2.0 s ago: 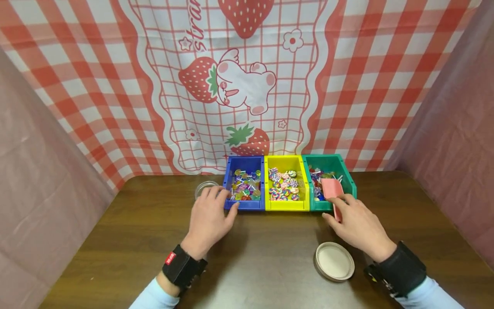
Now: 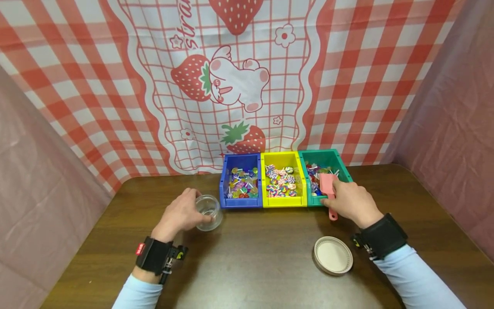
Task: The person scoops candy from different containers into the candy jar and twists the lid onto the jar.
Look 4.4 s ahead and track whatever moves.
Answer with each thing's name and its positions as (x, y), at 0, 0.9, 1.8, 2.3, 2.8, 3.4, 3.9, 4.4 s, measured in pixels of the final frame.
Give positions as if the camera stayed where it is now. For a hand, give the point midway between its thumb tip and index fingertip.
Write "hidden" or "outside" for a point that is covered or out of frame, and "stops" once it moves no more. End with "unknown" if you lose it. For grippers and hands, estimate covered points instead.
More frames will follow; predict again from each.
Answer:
clear round jar: (208, 212) (227, 225) (265, 255) (281, 267) (287, 270) stops
left hand: (212, 208) (231, 220) (272, 252) (289, 264) (295, 266) stops

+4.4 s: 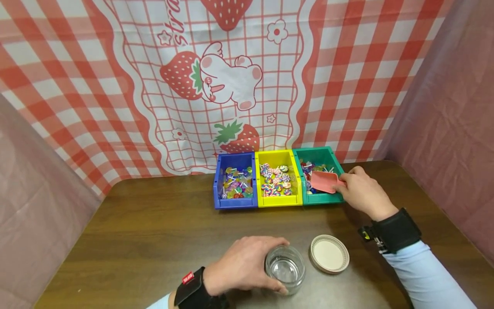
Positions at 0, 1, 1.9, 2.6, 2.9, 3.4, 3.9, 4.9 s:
pink plastic scoop: (326, 182) (323, 184) hidden hidden (320, 177) (322, 178) (315, 173) (312, 172)
right hand: (339, 186) (341, 185) (334, 175) (332, 173) (331, 172) (333, 172) (327, 172) (325, 172)

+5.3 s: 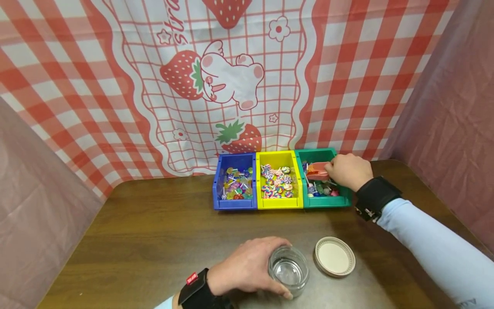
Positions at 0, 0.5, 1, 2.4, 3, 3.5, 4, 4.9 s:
pink plastic scoop: (319, 171) (324, 168) (329, 170) (327, 169) (310, 214) (305, 245) (303, 250) (300, 253)
right hand: (333, 171) (341, 171) (345, 174) (339, 170) (324, 208) (324, 233) (319, 239) (311, 243)

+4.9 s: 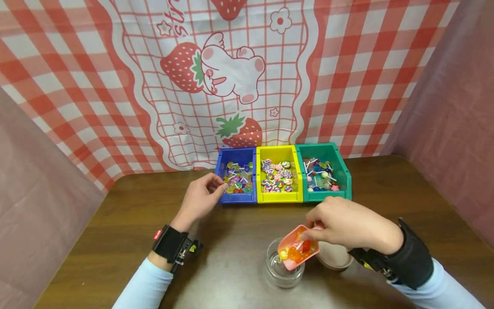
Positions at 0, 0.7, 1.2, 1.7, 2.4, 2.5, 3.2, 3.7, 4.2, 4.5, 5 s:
pink plastic scoop: (299, 246) (297, 249) (294, 249) (296, 246) (322, 170) (325, 165) hidden hidden (323, 170) (319, 168) (317, 166)
left hand: (231, 185) (228, 168) stops
right hand: (310, 237) (306, 238) (304, 239) (306, 236) (346, 170) (344, 165) (328, 155) (326, 158) (331, 164) (329, 163) (328, 160)

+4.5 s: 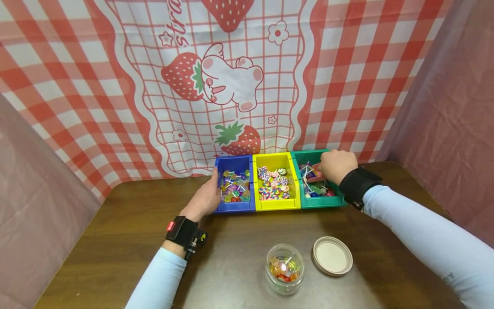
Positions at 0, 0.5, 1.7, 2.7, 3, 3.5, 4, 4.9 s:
pink plastic scoop: (316, 173) (314, 172) (314, 172) (320, 169) (322, 169) (317, 175) (307, 205) (299, 248)
right hand: (326, 169) (324, 166) (329, 169) (337, 166) (339, 167) (334, 174) (322, 196) (312, 232)

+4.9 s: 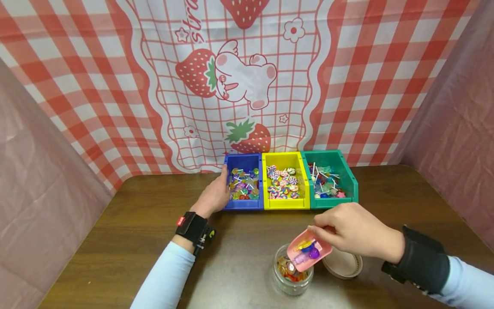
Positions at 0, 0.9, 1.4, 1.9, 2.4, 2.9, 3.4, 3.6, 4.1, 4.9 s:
pink plastic scoop: (310, 249) (306, 254) (309, 249) (327, 204) (338, 176) (330, 173) (330, 177) (328, 177) (319, 172) (325, 167)
right hand: (323, 233) (319, 241) (322, 236) (341, 196) (352, 170) (343, 169) (341, 171) (339, 171) (332, 170) (341, 166)

